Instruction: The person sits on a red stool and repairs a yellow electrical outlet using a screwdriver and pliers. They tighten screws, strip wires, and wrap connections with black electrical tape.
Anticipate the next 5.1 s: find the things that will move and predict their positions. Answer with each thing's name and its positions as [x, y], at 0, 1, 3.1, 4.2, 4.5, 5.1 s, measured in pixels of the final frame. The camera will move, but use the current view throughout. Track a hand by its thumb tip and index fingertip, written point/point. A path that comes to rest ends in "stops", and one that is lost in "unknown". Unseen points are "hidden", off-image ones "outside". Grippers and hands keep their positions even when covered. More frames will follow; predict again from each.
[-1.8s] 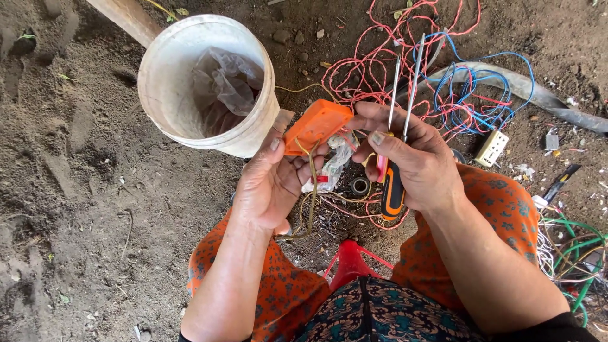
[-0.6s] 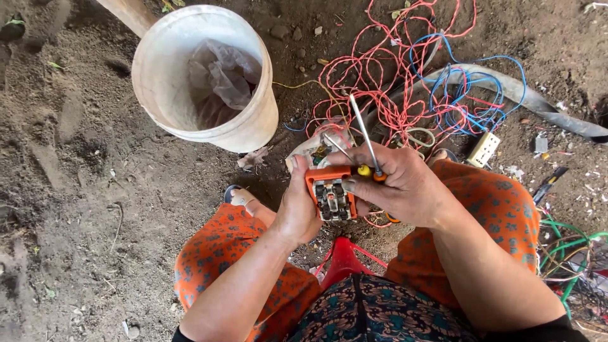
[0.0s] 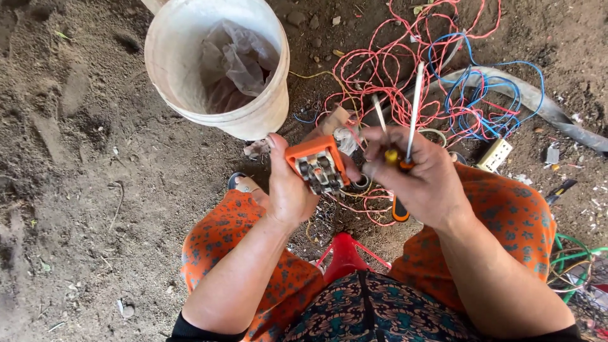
orange outlet base: [318, 166] [218, 171] [249, 156] [328, 189] [324, 195] [321, 199]
yellow outlet cover: hidden [377, 158] [389, 150] [349, 194] [334, 203] [336, 205]
pair of screwdrivers: [400, 166] [323, 170] stops
left hand: [262, 133]/[341, 132] [180, 153]/[243, 146] [221, 128]/[279, 143] [299, 169]/[338, 163] [292, 173]/[328, 166] [290, 184]/[326, 175]
right hand: [368, 169]/[366, 135] [333, 155]/[335, 152] [381, 160]/[399, 151] [352, 215]/[368, 174] [335, 220]/[350, 177] [338, 225]/[353, 176]

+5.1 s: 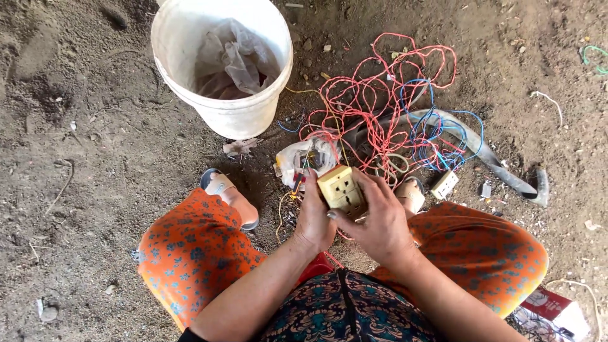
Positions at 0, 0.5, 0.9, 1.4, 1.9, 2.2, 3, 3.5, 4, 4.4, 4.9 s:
orange outlet base: [331, 182] [343, 196] [343, 194] [335, 186] [349, 194] [356, 191] [364, 206] [373, 228] [342, 210] [346, 212] [351, 190]
yellow outlet cover: [341, 191] [360, 189] [357, 191] [337, 185] [350, 202] [355, 198] [363, 216] [373, 239] [342, 217] [345, 219] [345, 195]
left hand: [311, 161]/[333, 165] [335, 178]/[357, 181] [329, 179]/[354, 182] [326, 179]/[339, 178] [352, 195]/[350, 176] [352, 215]/[350, 184] [355, 220]/[358, 196] [364, 252]/[363, 230] [335, 220]/[336, 205] [342, 223]/[339, 201] [343, 205]/[337, 184]
right hand: [338, 211]/[357, 168] [363, 209]/[366, 175] [360, 205]/[371, 169] [347, 208]/[359, 181] [359, 223]/[359, 197] [363, 221]/[366, 193] [368, 221]/[371, 184] [389, 250]/[382, 216] [372, 251]/[362, 208] [363, 242]/[351, 226] [356, 219]/[357, 202]

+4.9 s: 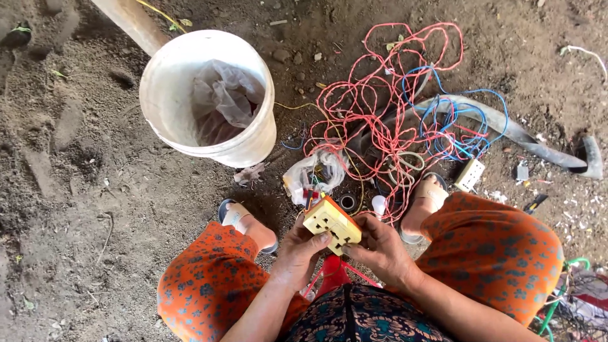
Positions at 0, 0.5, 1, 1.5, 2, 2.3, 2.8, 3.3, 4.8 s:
orange outlet base: [336, 219] [338, 223] [339, 231] [343, 231] [343, 232] [345, 234] [352, 229] [350, 230] [228, 166]
yellow outlet cover: [332, 226] [336, 227] [338, 237] [343, 237] [343, 237] [346, 240] [351, 232] [351, 226] [218, 164]
left hand: [329, 239]/[325, 214] [320, 220]/[321, 207] [328, 236]/[329, 210] [336, 253]/[334, 211] [337, 256]/[334, 213] [338, 258]/[330, 217] [348, 253]/[337, 206] [328, 223]/[336, 207] [214, 173]/[205, 150]
right hand: [344, 251]/[345, 231] [349, 258]/[358, 206] [344, 261]/[346, 220] [351, 258]/[350, 217] [363, 237]/[355, 214] [370, 240]/[358, 220] [382, 233]/[370, 204] [365, 246]/[369, 208] [400, 156]/[399, 156]

